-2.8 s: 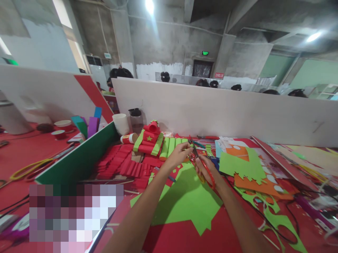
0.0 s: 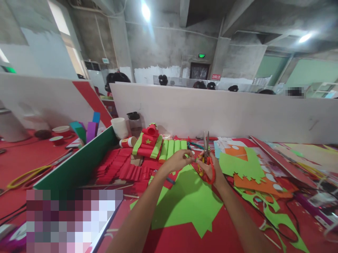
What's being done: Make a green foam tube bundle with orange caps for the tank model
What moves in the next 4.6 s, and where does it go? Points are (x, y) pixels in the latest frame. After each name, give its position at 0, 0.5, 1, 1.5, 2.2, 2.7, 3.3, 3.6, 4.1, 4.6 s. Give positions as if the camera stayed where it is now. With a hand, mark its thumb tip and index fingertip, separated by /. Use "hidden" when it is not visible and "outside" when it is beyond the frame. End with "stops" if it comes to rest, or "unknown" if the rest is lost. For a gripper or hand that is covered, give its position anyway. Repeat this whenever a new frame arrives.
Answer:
scissors with red and yellow handles: (206, 159) (207, 159) (199, 163) stops
small green foam star: (193, 157) (194, 153) (190, 147) stops
left hand: (197, 160)/(194, 163) (196, 154)/(194, 157) (192, 147)/(189, 149) stops
right hand: (196, 160)/(200, 156) (197, 158)/(202, 155) (193, 161)/(192, 163) (193, 160)/(193, 163) (192, 160)/(191, 160) (192, 160)/(191, 160) (192, 162)/(194, 166) stops

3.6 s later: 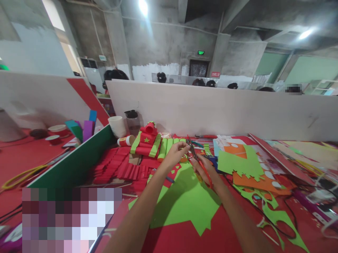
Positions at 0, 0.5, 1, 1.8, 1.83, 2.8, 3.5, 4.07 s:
scissors with red and yellow handles: (198, 163) (198, 163) (198, 162) (197, 163) (197, 163) (197, 163) (198, 163) (210, 177)
small green foam star: (189, 146) (190, 146) (189, 146) (189, 148) (189, 148) (190, 148) (190, 150) (174, 144)
left hand: (192, 147)/(189, 150) (191, 147)/(189, 149) (191, 147)/(189, 150) (192, 149)/(188, 152) (192, 149)/(188, 152) (192, 149)/(188, 152) (192, 151)/(189, 153) (178, 145)/(176, 148)
right hand: (190, 161)/(192, 164) (190, 161)/(192, 164) (190, 161)/(193, 165) (191, 159)/(189, 161) (191, 159)/(189, 160) (190, 160)/(189, 160) (192, 158)/(190, 160) (198, 177)/(201, 177)

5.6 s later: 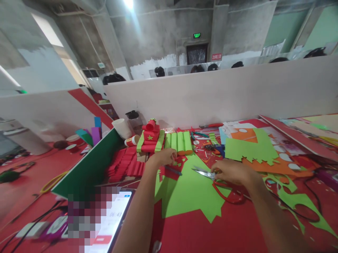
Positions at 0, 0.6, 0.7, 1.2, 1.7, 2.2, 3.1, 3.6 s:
right hand: (218, 178)/(213, 177) (214, 173)/(212, 173) (212, 173)/(211, 173) (208, 175)/(205, 173) (206, 173)/(204, 172) (205, 173)/(203, 171) (206, 173)/(203, 171) (203, 168)/(200, 165)

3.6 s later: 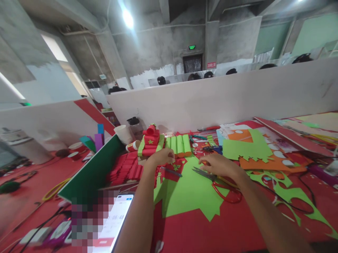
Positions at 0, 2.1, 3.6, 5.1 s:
blue hot glue gun: (216, 149) (223, 140) (205, 135) (211, 129)
left hand: (173, 161)/(173, 161) (172, 151)/(172, 151) (194, 142)/(192, 142) (201, 154)/(199, 155)
right hand: (201, 168)/(199, 166) (224, 141)/(225, 137) (211, 143)/(211, 136) (215, 139)/(216, 135)

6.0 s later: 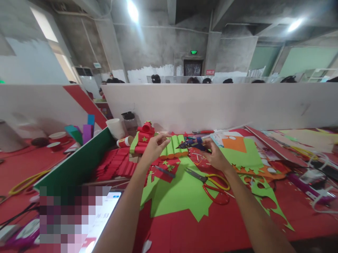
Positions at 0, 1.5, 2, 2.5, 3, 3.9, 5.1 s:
blue hot glue gun: (196, 143) (195, 156) (195, 158) (212, 140) (224, 131) (211, 137) (206, 142)
left hand: (171, 140)/(172, 139) (180, 151)/(179, 156) (180, 154)/(179, 158) (184, 153)/(182, 157) unknown
right hand: (201, 151)/(202, 145) (200, 158)/(199, 154) (202, 161)/(200, 156) (210, 151)/(210, 147) (215, 141)/(219, 140) (209, 148)/(208, 147) (202, 151)/(202, 151)

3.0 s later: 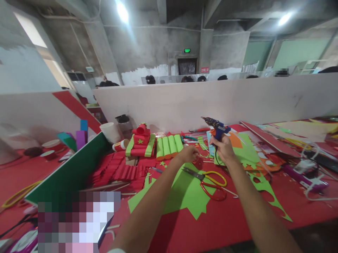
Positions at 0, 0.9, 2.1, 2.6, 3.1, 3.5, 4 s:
blue hot glue gun: (218, 128) (205, 135) (200, 140) (200, 140) (198, 141) (190, 143) (197, 139)
right hand: (210, 138)/(213, 137) (203, 146)/(202, 145) (197, 149)/(198, 150) (197, 150)/(198, 150) (193, 150)/(195, 150) (184, 151)/(185, 149) (190, 145)/(189, 142)

